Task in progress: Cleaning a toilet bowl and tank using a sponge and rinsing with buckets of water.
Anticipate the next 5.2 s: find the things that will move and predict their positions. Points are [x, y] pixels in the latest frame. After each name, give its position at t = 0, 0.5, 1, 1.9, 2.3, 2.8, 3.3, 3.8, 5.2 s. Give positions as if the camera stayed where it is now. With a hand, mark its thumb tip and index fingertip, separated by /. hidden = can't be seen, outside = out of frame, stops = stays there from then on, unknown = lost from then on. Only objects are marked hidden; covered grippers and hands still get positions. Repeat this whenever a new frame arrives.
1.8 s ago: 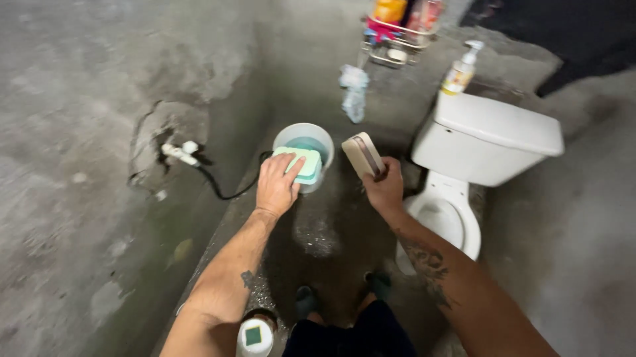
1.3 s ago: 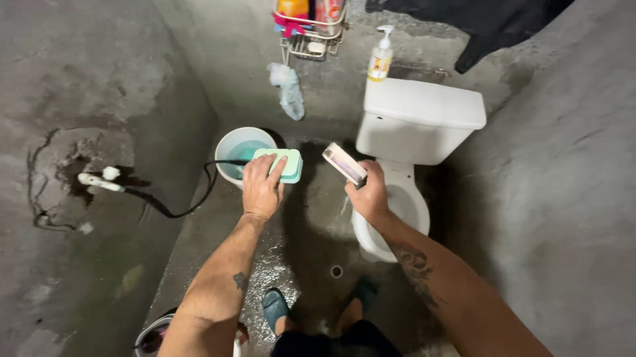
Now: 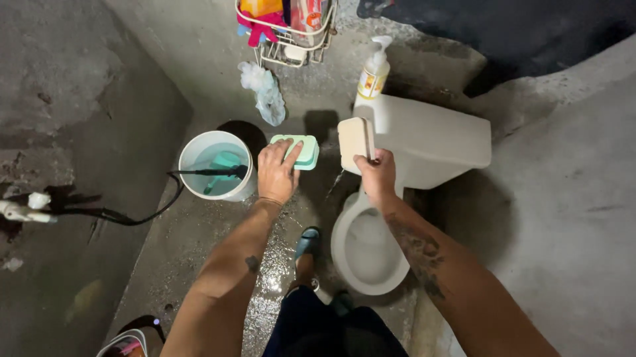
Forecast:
mint green soap case: [295, 152] [291, 126] [290, 121] [282, 133] [270, 155] [211, 238] [174, 302] [155, 324] [168, 320]
beige soap case: [356, 145] [350, 125] [345, 97] [337, 114] [331, 136] [286, 203] [246, 252] [228, 274] [231, 281]
left hand: [295, 169]/[300, 142] [290, 144]/[294, 116] [293, 139]/[290, 111] [287, 153]/[277, 123] [275, 175]/[261, 146] [226, 248]/[200, 233] [178, 304]/[170, 294] [159, 327]/[148, 317] [174, 323]/[165, 313]
right hand: [356, 157]/[364, 156] [362, 128]/[356, 131] [350, 115]/[358, 87] [355, 131]/[347, 107] [353, 151]/[341, 127] [309, 211]/[293, 191] [270, 258]/[253, 241] [251, 281]/[234, 266] [255, 287]/[236, 272]

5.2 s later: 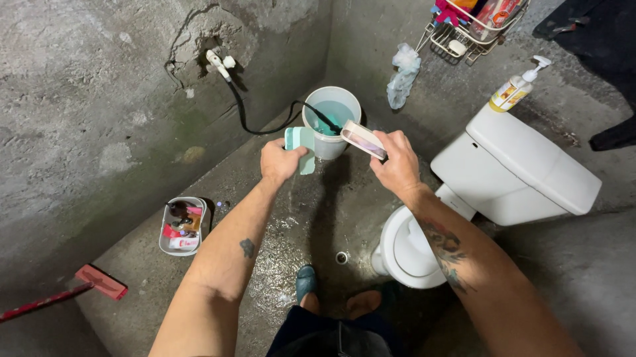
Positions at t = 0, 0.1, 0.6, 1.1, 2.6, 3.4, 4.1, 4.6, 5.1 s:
mint green soap case: [299, 149] [300, 150] [301, 149] [301, 151] [297, 155] [305, 139] [340, 126] [340, 123] [308, 131]
beige soap case: [365, 141] [365, 141] [368, 141] [367, 141] [365, 144] [377, 134] [403, 136] [410, 126] [391, 111]
left hand: [305, 150]/[296, 145] [305, 150]/[297, 146] [305, 150]/[297, 145] [306, 151]/[297, 146] [303, 156]/[294, 151] [311, 154]/[300, 136] [334, 145]/[335, 115] [335, 142]/[336, 112] [314, 136]/[303, 125]
right hand: [374, 157]/[375, 134] [374, 158]/[375, 134] [377, 158]/[379, 134] [377, 158]/[377, 135] [381, 159]/[373, 136] [380, 153]/[387, 132] [417, 139]/[404, 141] [431, 132]/[414, 130] [396, 127]/[401, 106]

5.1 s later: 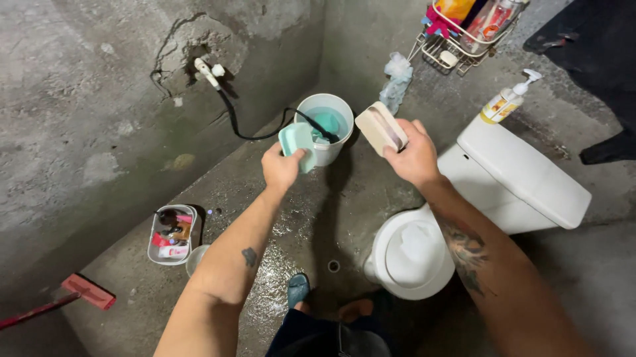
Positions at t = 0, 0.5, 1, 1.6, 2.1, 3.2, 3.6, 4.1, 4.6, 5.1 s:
mint green soap case: [297, 146] [280, 154] [279, 156] [282, 158] [288, 159] [448, 149] [491, 137] [496, 103] [488, 95] [496, 93]
beige soap case: [382, 129] [363, 135] [360, 140] [361, 144] [376, 142] [498, 175] [529, 171] [516, 155] [509, 148] [514, 144]
left hand: [303, 152]/[293, 139] [282, 151]/[280, 153] [281, 154]/[278, 155] [284, 156]/[281, 157] [294, 161]/[283, 153] [422, 164]/[443, 140] [460, 154]/[483, 131] [462, 124]/[482, 107] [452, 118]/[471, 104] [461, 116]/[479, 103]
right hand: [386, 146]/[391, 124] [376, 151]/[371, 126] [375, 156]/[369, 133] [377, 161]/[371, 137] [378, 161]/[386, 142] [502, 181]/[489, 177] [527, 174]/[519, 171] [508, 153]/[505, 158] [496, 146]/[495, 152] [501, 146]/[498, 150]

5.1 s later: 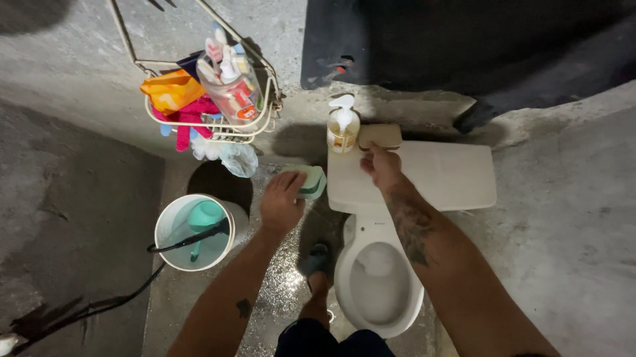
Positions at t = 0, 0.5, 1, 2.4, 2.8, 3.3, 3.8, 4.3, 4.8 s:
mint green soap case: [305, 181] [354, 174] [430, 158] [431, 116] [421, 121] [421, 121] [421, 121] hidden hidden
beige soap case: [380, 137] [380, 120] [380, 120] [380, 120] [380, 120] [380, 120] [380, 120] hidden hidden
left hand: [299, 197]/[303, 174] [341, 189]/[349, 165] [389, 181]/[394, 150] [380, 155]/[390, 124] [386, 177]/[390, 150] [346, 251]/[343, 232] outside/[250, 350] outside outside
right hand: [370, 143]/[371, 148] [377, 167]/[373, 164] [432, 168]/[436, 152] [438, 132]/[435, 125] [434, 153]/[441, 144] [390, 191]/[387, 180] [295, 277]/[291, 264] outside outside

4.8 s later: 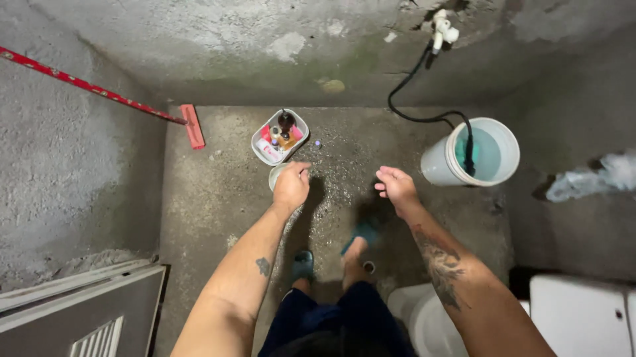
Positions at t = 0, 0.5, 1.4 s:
left hand: [304, 172]/[308, 166] [291, 179]/[293, 175] [322, 206]/[322, 203]
right hand: [380, 172]/[379, 169] [349, 163]/[351, 161] [348, 191]/[354, 182]

